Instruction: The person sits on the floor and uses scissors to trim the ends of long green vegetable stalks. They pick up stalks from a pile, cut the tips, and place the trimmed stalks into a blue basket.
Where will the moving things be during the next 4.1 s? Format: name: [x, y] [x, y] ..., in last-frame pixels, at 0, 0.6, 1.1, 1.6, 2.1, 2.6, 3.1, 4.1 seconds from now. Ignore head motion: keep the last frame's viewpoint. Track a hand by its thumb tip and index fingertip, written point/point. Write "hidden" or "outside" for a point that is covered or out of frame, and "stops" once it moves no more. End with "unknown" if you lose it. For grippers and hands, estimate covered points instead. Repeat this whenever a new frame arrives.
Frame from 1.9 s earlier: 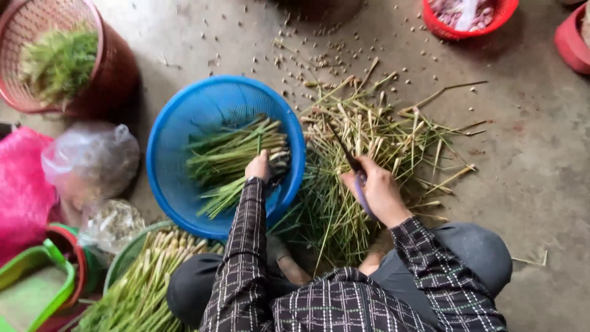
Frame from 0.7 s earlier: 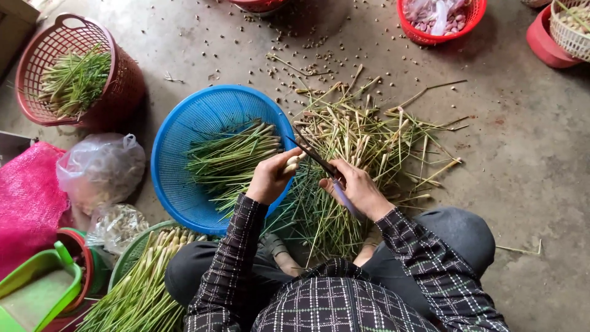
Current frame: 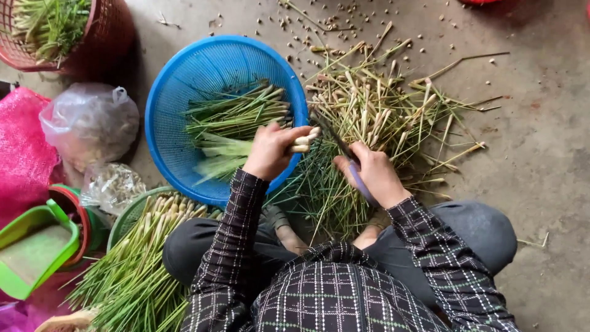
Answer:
scissors with purple handles: [348, 155] [357, 144] [356, 139] [351, 148] [357, 143] [372, 141] [396, 105] [438, 103]
small bunch of lemongrass stalks: [263, 149] [247, 142] [271, 123] [279, 146] [285, 149] [236, 148] [150, 269] hidden
left hand: [299, 144]/[311, 128] [266, 129]/[268, 124] [297, 107]/[290, 95] [313, 136]/[321, 119] [317, 141]/[319, 139] [268, 132]/[273, 127] [193, 224]/[155, 224] [239, 106]/[236, 80]
right hand: [334, 160]/[348, 157] [342, 152]/[355, 146] [338, 146]/[348, 138] [339, 154]/[343, 141] [340, 145]/[349, 146] [364, 116]/[356, 119] [375, 116]/[384, 100] [412, 125]/[426, 110]

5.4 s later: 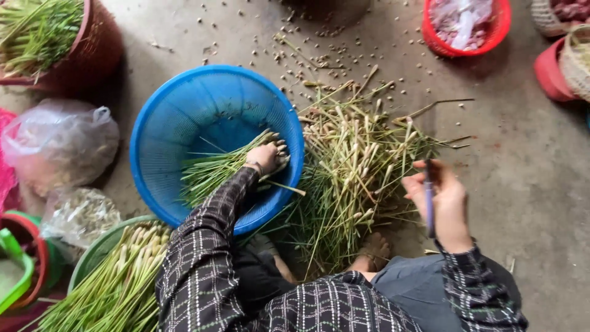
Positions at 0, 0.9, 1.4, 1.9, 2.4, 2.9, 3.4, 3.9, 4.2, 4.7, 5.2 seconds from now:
scissors with purple handles: [429, 171] [361, 198] [361, 188] [347, 169] [359, 166] [346, 181] [361, 166] [368, 158] [358, 163] [365, 159] [361, 158]
small bunch of lemongrass stalks: hidden [284, 206] [290, 209] [275, 169] [251, 161] [267, 185] [287, 191] [297, 192] [292, 189] [309, 195] [313, 199]
left hand: [279, 158]/[274, 154] [326, 192]/[332, 183] [321, 194]/[325, 179] [312, 157]/[316, 152] [277, 152]/[272, 150] [300, 174]/[313, 155] [319, 187]/[332, 165] [329, 188]/[341, 168] [321, 182]/[330, 172] [337, 187]/[339, 181] [346, 196]/[352, 176]
right hand: [406, 181]/[420, 165] [347, 217]/[357, 191] [350, 192]/[361, 191] [339, 186]/[344, 167] [341, 179]/[352, 163] [337, 195]/[341, 176] [341, 183]/[350, 173] [346, 178]/[354, 158] [347, 181]/[356, 162] [348, 178]/[357, 155] [347, 177]/[355, 155]

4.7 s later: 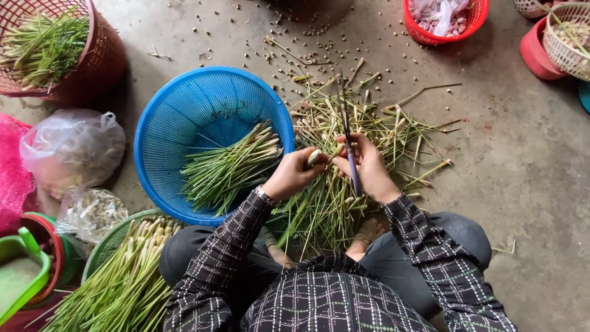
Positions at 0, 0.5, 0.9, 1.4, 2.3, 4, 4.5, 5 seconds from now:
scissors with purple handles: [348, 141] [344, 141] [336, 151] [333, 155] [346, 151] [350, 131] [405, 136] [469, 141]
small bunch of lemongrass stalks: [299, 180] [302, 182] [280, 184] [268, 183] [235, 158] [172, 159] [159, 272] hidden
left hand: [324, 170]/[326, 164] [333, 178]/[337, 158] [307, 153]/[312, 134] [295, 156]/[305, 138] [258, 141]/[256, 137] [241, 141]/[224, 139] [201, 244]/[160, 233] [228, 143]/[225, 118]
right hand: [333, 160]/[340, 138] [332, 160]/[338, 138] [325, 172]/[344, 144] [325, 174]/[338, 154] [335, 164]/[351, 158] [337, 148]/[344, 126] unknown

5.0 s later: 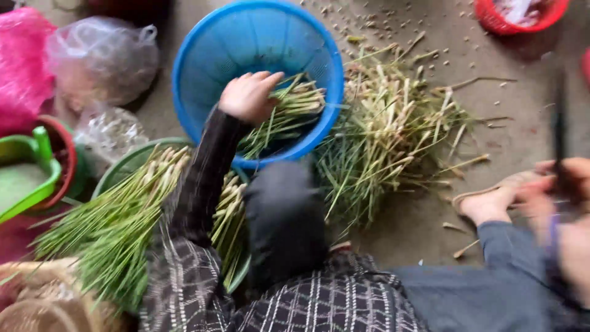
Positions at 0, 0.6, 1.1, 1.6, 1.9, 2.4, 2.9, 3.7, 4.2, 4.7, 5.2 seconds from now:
scissors with purple handles: [560, 175] [390, 136] [363, 144] [362, 154] [362, 159] [383, 149] [355, 155] [380, 152] [377, 154] [374, 152] [378, 150]
small bunch of lemongrass stalks: hidden [276, 101] [306, 123] [303, 129] [300, 135] [309, 148] [302, 131] [309, 155] [314, 163] stops
left hand: [275, 104]/[280, 77] [297, 96]/[296, 92] [330, 123]/[346, 113] [333, 131]/[349, 125] [333, 136]/[342, 134] [338, 159]/[354, 149] [327, 144]/[337, 145] [336, 164]/[342, 154] [341, 164]/[338, 164] [341, 166]/[339, 166] [340, 161]/[339, 170]
right hand: [524, 188]/[546, 170] [380, 146]/[377, 146] [360, 147]/[354, 147] [353, 158]/[351, 160] [352, 164]/[357, 170] [354, 153]/[366, 150] [347, 168]/[355, 157] [353, 158]/[368, 153] [356, 166]/[367, 156] [352, 163]/[365, 151] [354, 158]/[369, 148]

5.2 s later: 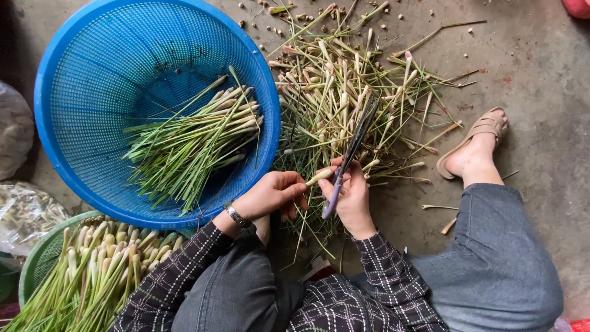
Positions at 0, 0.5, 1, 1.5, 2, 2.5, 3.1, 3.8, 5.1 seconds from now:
scissors with purple handles: [345, 162] [328, 174] [309, 185] [307, 188] [322, 175] [347, 156] [386, 148] [319, 171] [346, 152]
small bunch of lemongrass stalks: [274, 197] [252, 192] [252, 188] [247, 188] [241, 182] [199, 103] [165, 103] [233, 157] [202, 113]
left hand: [303, 187]/[305, 195] [301, 193]/[289, 195] [298, 201]/[289, 202] [292, 199]/[281, 200] [293, 192]/[289, 201] [242, 79]/[235, 79] [200, 76]/[203, 75] [278, 155]/[285, 149] [238, 97]/[234, 92]
right hand: [319, 181]/[333, 162] [313, 191]/[320, 175] [310, 200]/[309, 184] [303, 200]/[306, 185] [317, 189]/[316, 174] [336, 176]/[340, 162] [366, 157]/[379, 147] [312, 178]/[311, 169] [328, 161]/[337, 151]

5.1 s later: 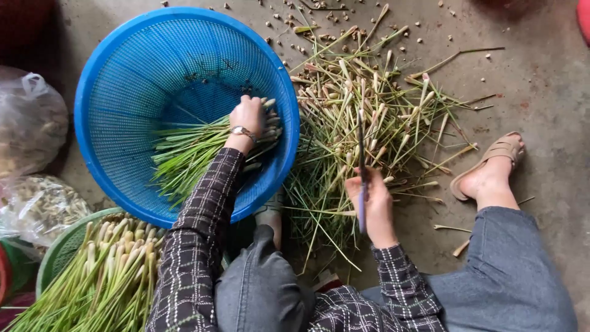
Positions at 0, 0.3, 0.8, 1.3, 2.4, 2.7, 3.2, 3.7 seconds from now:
scissors with purple handles: [362, 171] [347, 182] [332, 191] [356, 173] [334, 184] [333, 186] [349, 188] [364, 175]
small bunch of lemongrass stalks: [226, 127] [227, 135] [251, 177] [274, 193] [240, 157] [245, 165] [258, 180] [273, 192]
left hand: [260, 114]/[257, 108] [274, 127]/[272, 122] [299, 173]/[299, 168] [316, 199]/[309, 190] [284, 149]/[288, 140] [290, 158]/[291, 155] [304, 174]/[303, 169] [318, 201]/[317, 196]
right hand: [344, 179]/[353, 170] [335, 186]/[338, 178] [325, 198]/[325, 187] [328, 193]/[339, 180] [325, 191]/[326, 181] [324, 193]/[326, 183] [331, 186]/[338, 187] [334, 192]/[346, 179]

